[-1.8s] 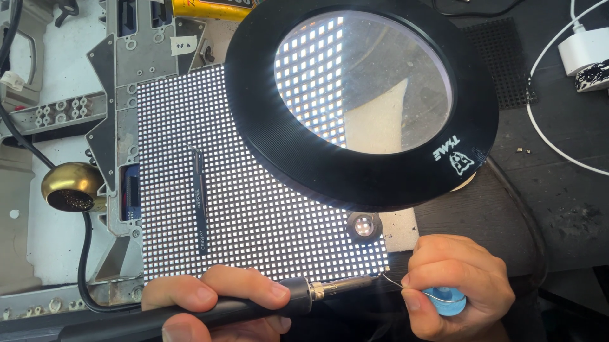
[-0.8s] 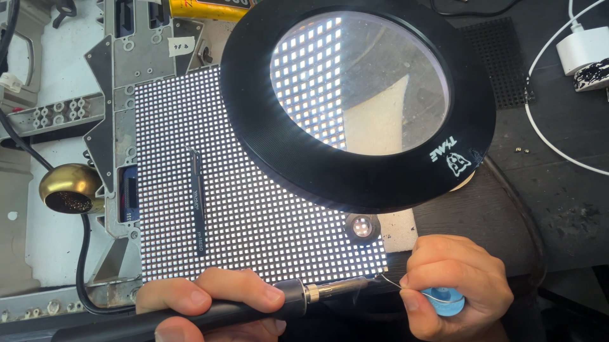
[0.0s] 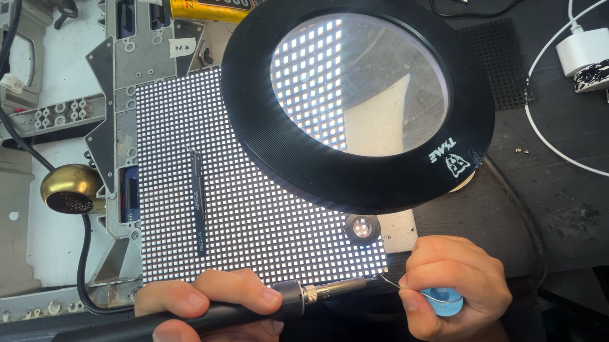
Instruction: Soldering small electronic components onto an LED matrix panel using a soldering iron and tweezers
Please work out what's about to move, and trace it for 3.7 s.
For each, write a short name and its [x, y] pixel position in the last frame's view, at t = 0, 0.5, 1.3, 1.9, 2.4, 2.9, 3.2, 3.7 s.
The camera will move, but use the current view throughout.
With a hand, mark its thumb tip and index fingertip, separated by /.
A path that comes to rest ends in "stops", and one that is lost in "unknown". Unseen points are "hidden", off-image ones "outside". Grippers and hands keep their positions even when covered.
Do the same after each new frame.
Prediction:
black soldering iron: [233, 311] [221, 319] outside outside outside hidden hidden hidden
blue solder wire spool: [442, 300] [446, 308] [493, 250] [480, 219] [471, 199] [478, 200] stops
black tweezers: [198, 203] [198, 203] [198, 203] [198, 203] [198, 203] [198, 203] [198, 203] [241, 270]
left hand: [166, 329]/[202, 302] [139, 341]/[178, 316] outside outside outside unknown
right hand: [402, 285]/[406, 283] [412, 298]/[414, 294] [461, 241]/[473, 216] unknown

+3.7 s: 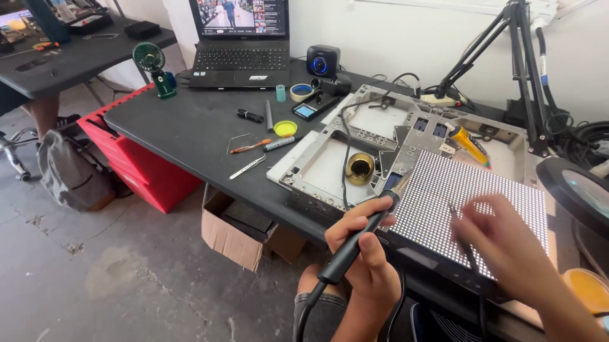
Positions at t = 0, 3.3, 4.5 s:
black soldering iron: [362, 235] hidden [392, 145]
black tweezers: [465, 242] outside [562, 307]
right hand: [453, 226]/[461, 229] [587, 287]/[574, 282] [570, 303]/[555, 289]

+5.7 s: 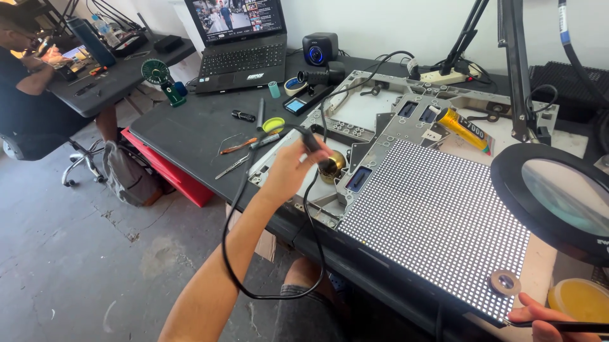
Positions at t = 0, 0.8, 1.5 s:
black soldering iron: [311, 143] [286, 141] [296, 152]
left hand: [326, 152]/[328, 152] [297, 141]/[303, 142] [307, 154]/[312, 154]
right hand: [546, 331]/[526, 307] [549, 329]/[530, 306] [545, 316]/[532, 304]

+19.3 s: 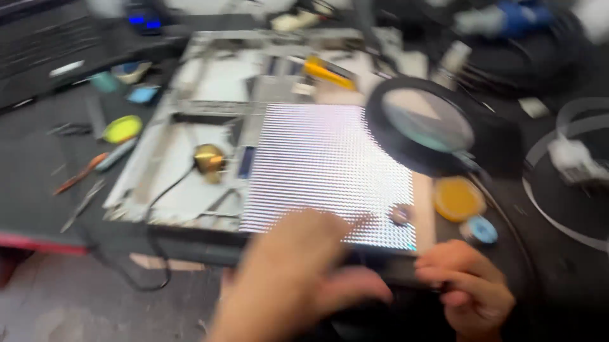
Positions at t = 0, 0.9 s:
black tweezers: [423, 283] [391, 203]
left hand: [367, 278]/[328, 211] [383, 201]/[376, 205]
right hand: [470, 302]/[454, 286] [412, 227]/[416, 220]

